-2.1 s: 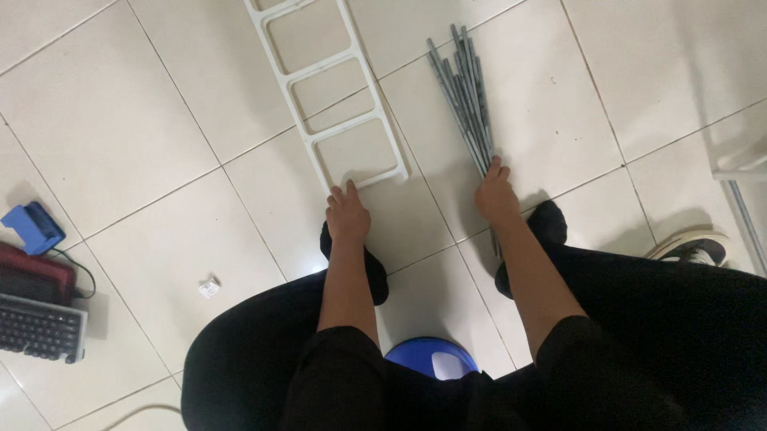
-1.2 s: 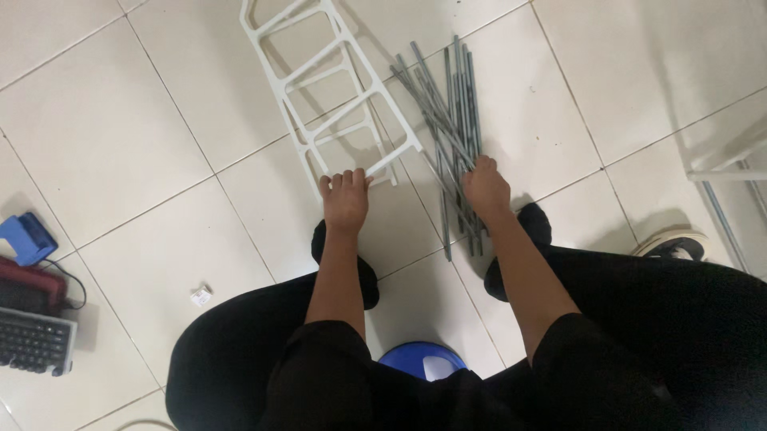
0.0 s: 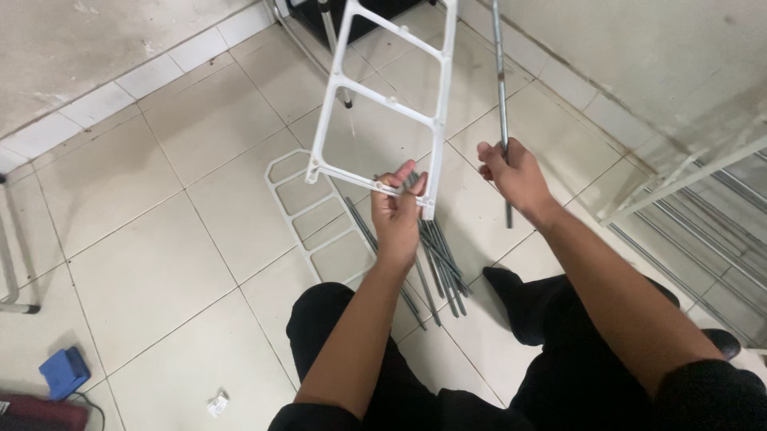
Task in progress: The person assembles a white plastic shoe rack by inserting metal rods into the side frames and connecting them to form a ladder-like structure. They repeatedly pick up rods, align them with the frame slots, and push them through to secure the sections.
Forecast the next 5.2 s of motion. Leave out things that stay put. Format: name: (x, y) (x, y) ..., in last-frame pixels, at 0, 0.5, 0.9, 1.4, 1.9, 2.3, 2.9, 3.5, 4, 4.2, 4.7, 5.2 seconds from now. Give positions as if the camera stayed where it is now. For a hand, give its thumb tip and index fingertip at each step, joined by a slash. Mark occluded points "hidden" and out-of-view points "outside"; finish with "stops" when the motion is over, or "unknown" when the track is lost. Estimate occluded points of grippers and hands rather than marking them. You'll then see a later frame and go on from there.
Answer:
white plastic side frame: (391, 72) (531, 69) (508, 95) (407, 110) (312, 116) (360, 120) (476, 127) (396, 133) (404, 132) (383, 138) (395, 132) (400, 120)
grey metal rod: (501, 90) (629, 68) (612, 91) (554, 85) (483, 187) (506, 194) (543, 214) (533, 212) (533, 194) (532, 189) (537, 201) (548, 210)
left hand: (415, 187)/(406, 183) (390, 193)/(394, 202) (418, 173)/(417, 177) (364, 157)/(379, 175) (303, 162)/(321, 178) (333, 171)/(348, 187) (390, 179)/(408, 190) (378, 176)/(391, 184) (368, 175)/(394, 189) (355, 175)/(392, 187) (385, 188)/(395, 183) (395, 189)/(403, 176)
right hand: (483, 144)/(489, 161) (575, 129)/(594, 122) (562, 139)/(582, 138) (559, 134)/(558, 140) (522, 189)/(509, 186) (489, 203)/(492, 191) (463, 212)/(458, 194) (457, 212)/(453, 199) (452, 207)/(447, 191) (448, 207)/(448, 184) (450, 204)/(456, 196) (448, 209)/(475, 210)

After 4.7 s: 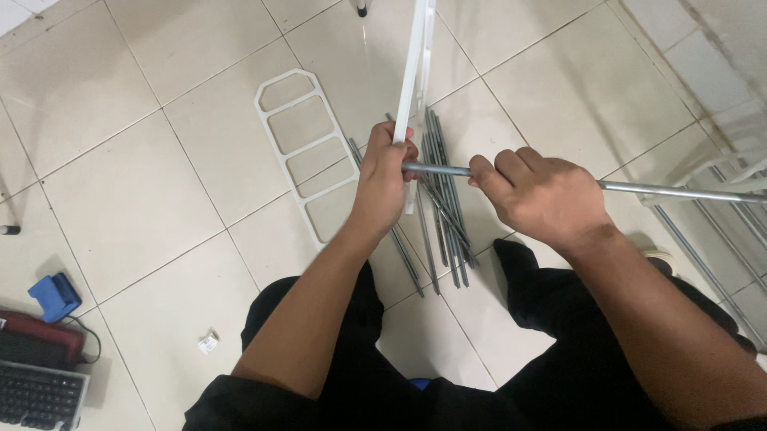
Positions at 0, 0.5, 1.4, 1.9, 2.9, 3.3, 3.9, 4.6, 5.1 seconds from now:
white plastic side frame: (416, 66) (426, 49) (416, 60) (429, 71) (417, 67) (421, 63) (416, 52) (374, 42) (417, 57)
grey metal rod: (593, 184) (605, 198) (609, 161) (593, 198) (607, 202) (594, 210) (606, 203) (578, 145) (599, 201)
left hand: (398, 143)/(411, 137) (411, 147)/(423, 131) (393, 147)/(406, 138) (428, 166)/(428, 151) (421, 156)/(422, 166) (417, 133)/(405, 143) (411, 159)/(413, 172) (387, 122)/(400, 138) (419, 155)/(425, 169)
right hand: (478, 174)/(487, 164) (475, 181)/(509, 185) (448, 172)/(461, 160) (460, 187)/(484, 209) (441, 188)/(461, 193) (431, 182)/(446, 183) (434, 200)/(449, 199) (432, 171)/(452, 155) (449, 196)/(474, 207)

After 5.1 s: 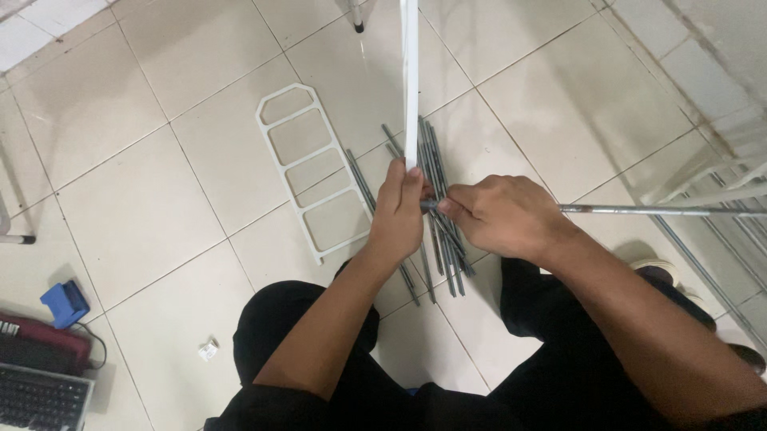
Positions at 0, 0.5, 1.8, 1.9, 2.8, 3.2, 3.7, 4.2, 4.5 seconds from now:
white plastic side frame: (411, 72) (387, 70) (407, 74) (385, 75) (396, 96) (376, 90) (377, 90) (393, 101) (369, 103)
grey metal rod: (593, 210) (548, 199) (533, 223) (523, 201) (568, 214) (531, 200) (556, 200) (549, 215) (538, 190)
left hand: (415, 167)/(421, 180) (399, 147)/(406, 161) (405, 148)/(412, 154) (394, 142)/(401, 148) (405, 174)/(405, 179) (386, 157)/(386, 144) (396, 171)/(398, 164) (420, 188)/(415, 157) (399, 162)/(395, 140)
right hand: (446, 206)/(470, 217) (430, 203)/(443, 189) (442, 188)/(442, 207) (428, 203)/(436, 179) (460, 193)/(492, 222) (445, 189)/(459, 188) (447, 193)/(480, 201) (468, 195)/(499, 230) (458, 197)/(475, 184)

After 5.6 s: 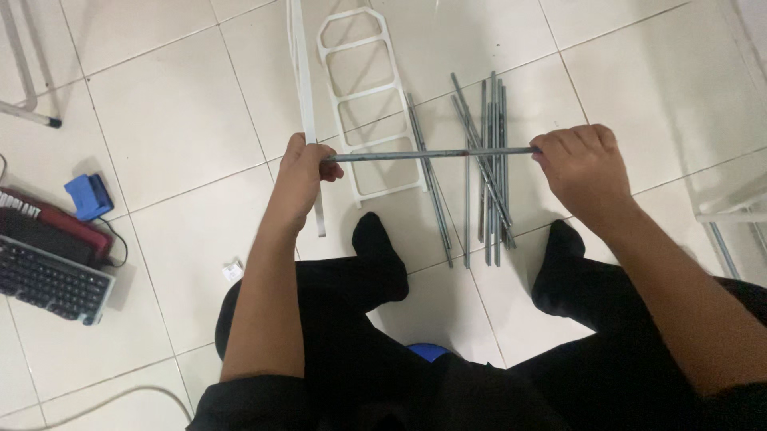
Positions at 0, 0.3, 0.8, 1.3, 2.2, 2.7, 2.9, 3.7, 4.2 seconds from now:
white plastic side frame: (303, 78) (300, 85) (280, 104) (243, 117) (208, 133) (223, 119) (239, 127) (365, 104) (332, 104)
white plastic side frame: (368, 99) (368, 99) (368, 99) (368, 99) (390, 107) (454, 70) (489, 53) (508, 68) (524, 70)
grey metal rod: (461, 153) (423, 164) (391, 176) (334, 188) (293, 208) (347, 168) (370, 156) (438, 165) (415, 154)
left hand: (319, 144)/(326, 152) (304, 178)/(296, 177) (328, 187)/(319, 172) (327, 202)/(325, 190) (298, 209)/(277, 206) (345, 174)/(355, 151) (378, 159)/(378, 144) (509, 139)/(489, 137) (525, 135)/(499, 133)
right hand: (535, 154)/(540, 144) (472, 161)/(470, 150) (433, 169)/(432, 162) (404, 199)/(402, 193) (427, 198)/(417, 187) (503, 121)/(515, 91) (551, 85)/(557, 90) (623, 95)/(595, 119) (572, 109)/(552, 128)

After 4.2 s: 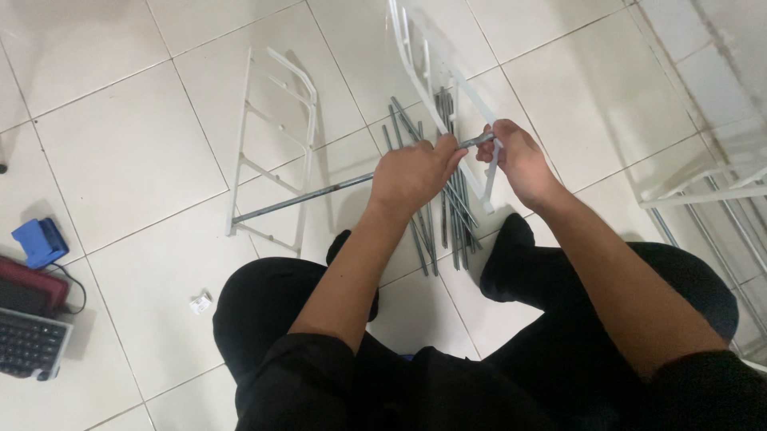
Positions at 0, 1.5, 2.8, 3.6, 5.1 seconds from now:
white plastic side frame: (273, 138) (254, 133) (276, 81) (262, 56) (198, 120)
white plastic side frame: (449, 96) (458, 95) (521, 70) (549, 62) (498, 102)
grey metal rod: (363, 178) (371, 190) (418, 172) (432, 174) (391, 194)
left hand: (464, 151)/(439, 151) (322, 160)/(279, 142) (269, 171)/(266, 180) (269, 174)/(266, 180) (281, 201)/(272, 198)
right hand: (502, 123)/(487, 141) (480, 138)/(484, 152) (528, 130)/(544, 134) (556, 124)/(558, 131) (489, 163)/(495, 155)

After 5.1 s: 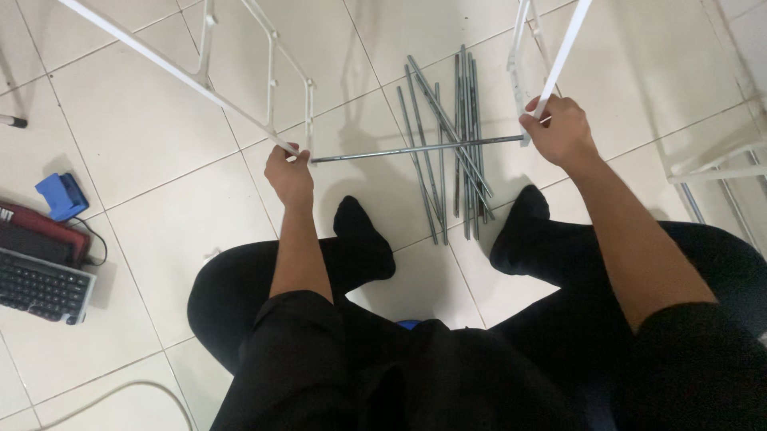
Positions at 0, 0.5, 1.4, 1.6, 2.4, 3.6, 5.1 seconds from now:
white plastic side frame: (222, 54) (204, 108) (274, 105) (271, 99) (273, 94) (273, 94) (242, 99)
white plastic side frame: (545, 42) (493, 56) (565, 89) (562, 91) (577, 97) (577, 97) (566, 144)
grey metal rod: (417, 150) (387, 165) (423, 162) (421, 162) (416, 165) (416, 165) (399, 202)
grey metal rod: hidden hidden hidden hidden hidden (514, 204) (411, 170)
left hand: (305, 153)/(296, 150) (300, 185)/(290, 182) (351, 178)/(338, 190) (363, 180)/(351, 178) (366, 183)/(358, 166) (375, 200)/(374, 170) (341, 154)/(335, 155)
right hand: (525, 119)/(532, 111) (480, 134)/(483, 131) (510, 156)/(514, 155) (509, 158)/(512, 158) (462, 197)/(471, 188) (532, 213)/(527, 212) (437, 201)/(446, 209)

